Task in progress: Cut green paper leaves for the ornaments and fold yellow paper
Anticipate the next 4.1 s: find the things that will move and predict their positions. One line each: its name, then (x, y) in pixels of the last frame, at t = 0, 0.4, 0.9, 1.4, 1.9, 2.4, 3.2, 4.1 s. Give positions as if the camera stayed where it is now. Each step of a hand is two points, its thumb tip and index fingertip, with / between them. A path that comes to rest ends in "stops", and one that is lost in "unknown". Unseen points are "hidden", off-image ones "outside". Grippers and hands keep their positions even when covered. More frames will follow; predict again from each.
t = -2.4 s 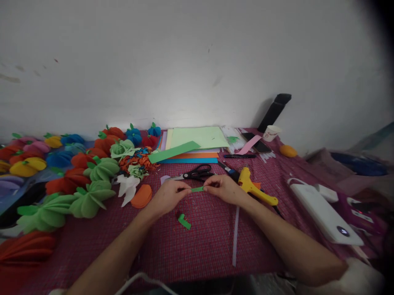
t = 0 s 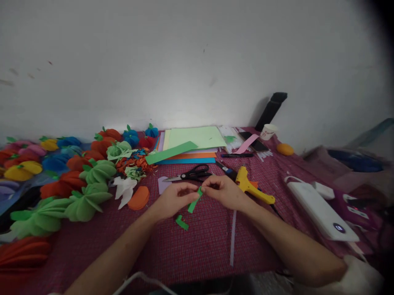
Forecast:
small green paper strip: (195, 202) (194, 204) (190, 203) (184, 192) (181, 191) (181, 191) (181, 189) (184, 198)
left hand: (197, 195)/(200, 191) (200, 195)/(201, 200) (198, 191)/(197, 197) (189, 184)/(189, 185) (187, 182)/(187, 185) (186, 181)/(187, 186) (186, 182)/(185, 183) (193, 189)/(194, 192)
right hand: (202, 189)/(202, 193) (202, 191)/(201, 194) (198, 188)/(198, 192) (248, 156)/(246, 156) (225, 164)/(227, 161) (228, 150)/(230, 150) (251, 191)/(251, 191) (256, 197)/(251, 184)

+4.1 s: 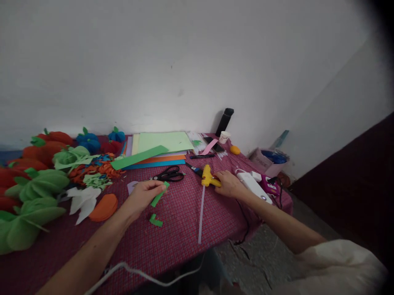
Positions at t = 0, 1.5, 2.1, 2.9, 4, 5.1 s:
small green paper strip: (159, 196) (165, 208) (173, 202) (191, 198) hidden hidden
yellow hot glue gun: (209, 177) (175, 183) (182, 175) (188, 165) (192, 170) (173, 174)
blue and black utility knife: (196, 170) (196, 170) (196, 170) (196, 170) (196, 170) (206, 176)
left hand: (167, 186)/(167, 190) (167, 197)/(169, 199) (175, 192)/(176, 191) (194, 190)/(196, 191) (184, 188)/(184, 186) (181, 178)/(178, 175)
right hand: (217, 187)/(214, 178) (172, 201)/(171, 196) (182, 186)/(179, 187) (192, 177)/(187, 175) (199, 175)/(197, 176) (215, 180)/(212, 179)

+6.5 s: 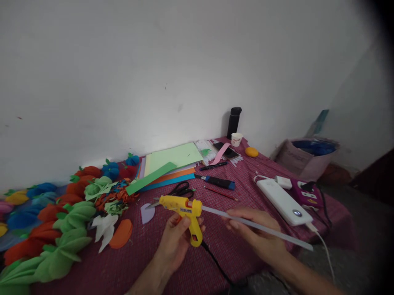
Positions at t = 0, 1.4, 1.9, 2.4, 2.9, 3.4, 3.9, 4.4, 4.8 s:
left hand: (189, 218)/(189, 212) (191, 227)/(191, 221) (194, 224)/(194, 217) (193, 223)/(193, 218) (194, 223)/(193, 218) (193, 222)/(192, 217) (195, 223)/(195, 218) (196, 225)/(195, 220) (187, 211)/(187, 209)
right hand: (231, 224)/(227, 216) (231, 226)/(230, 223) (236, 224)/(232, 220) (231, 223)/(229, 216) (236, 225)/(235, 221) (234, 222)/(233, 215) (231, 225)/(225, 221) (230, 224)/(229, 220) (232, 224)/(234, 198)

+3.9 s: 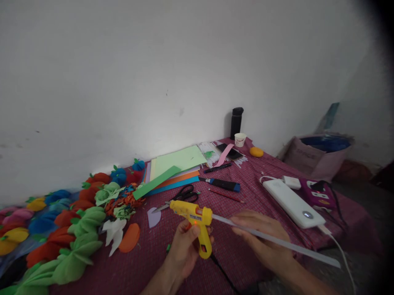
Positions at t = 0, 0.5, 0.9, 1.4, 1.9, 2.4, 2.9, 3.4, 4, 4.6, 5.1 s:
yellow hot glue gun: (197, 218) (198, 218) (188, 210) (192, 208) (193, 212) (194, 215) (195, 217) (195, 215) (191, 211) (211, 197) (224, 170)
left hand: (199, 227)/(199, 221) (200, 229)/(200, 224) (191, 215)/(192, 212) (188, 214)/(190, 208) (197, 218)/(195, 212) (199, 222)/(198, 216) (201, 224)/(199, 219) (200, 222)/(198, 217) (197, 217)/(195, 211) (205, 221)/(205, 210) (195, 225)/(197, 220)
right hand: (235, 228)/(229, 224) (234, 227)/(232, 223) (236, 227)/(238, 200) (264, 209)/(253, 199) (239, 219)/(231, 204) (226, 214)/(223, 214) (223, 217)/(230, 227) (227, 214)/(228, 215) (212, 252)/(213, 229) (219, 210)/(218, 211) (226, 173)/(230, 177)

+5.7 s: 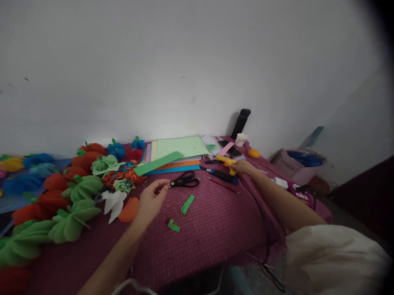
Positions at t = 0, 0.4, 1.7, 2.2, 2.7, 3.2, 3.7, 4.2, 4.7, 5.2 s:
long wide green paper strip: (159, 162) (159, 162) (160, 162) (163, 222) (159, 222) (158, 227) (165, 236) (172, 238) stops
left hand: (169, 186)/(171, 182) (165, 187)/(168, 185) (133, 177)/(134, 169) (154, 179)/(165, 182) (163, 187)/(164, 185) (164, 188)/(166, 185) (178, 202)/(183, 198) (183, 203)/(184, 203) (183, 206)/(182, 203) (179, 204)/(176, 206)
right hand: (230, 165)/(235, 168) (229, 166)/(234, 168) (163, 157)/(163, 158) (171, 217)/(162, 212) (169, 228)/(162, 224) (172, 246)/(162, 235) (183, 206)/(184, 215) (187, 208)/(189, 214) (190, 195)/(193, 207) (197, 191)/(196, 203)

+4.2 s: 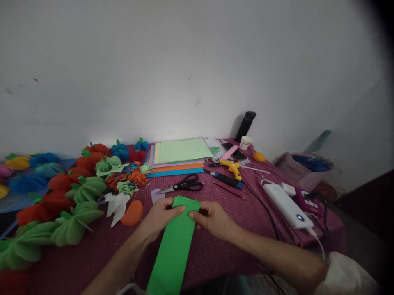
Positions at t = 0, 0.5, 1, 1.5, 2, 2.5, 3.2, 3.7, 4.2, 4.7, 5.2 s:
long wide green paper strip: (175, 244) (176, 245) (175, 245) (173, 241) (181, 213) (161, 190) (166, 275) (166, 264) (170, 255) (168, 249) (161, 245)
left hand: (188, 209)/(188, 208) (187, 212)/(186, 208) (183, 209)/(180, 211) (181, 203)/(173, 206) (162, 187)/(163, 183) (144, 180)/(139, 176) (186, 218)/(181, 231) (182, 206)/(176, 220) (187, 214)/(188, 221) (188, 213)/(188, 218) (177, 203)/(178, 204)
right hand: (191, 213)/(193, 220) (195, 200)/(198, 213) (202, 196)/(201, 208) (204, 197)/(201, 210) (186, 187)/(183, 194) (196, 197)/(196, 202) (190, 225)/(197, 227) (191, 218)/(196, 228) (192, 216)/(199, 226) (187, 213)/(195, 223) (197, 185)/(187, 178)

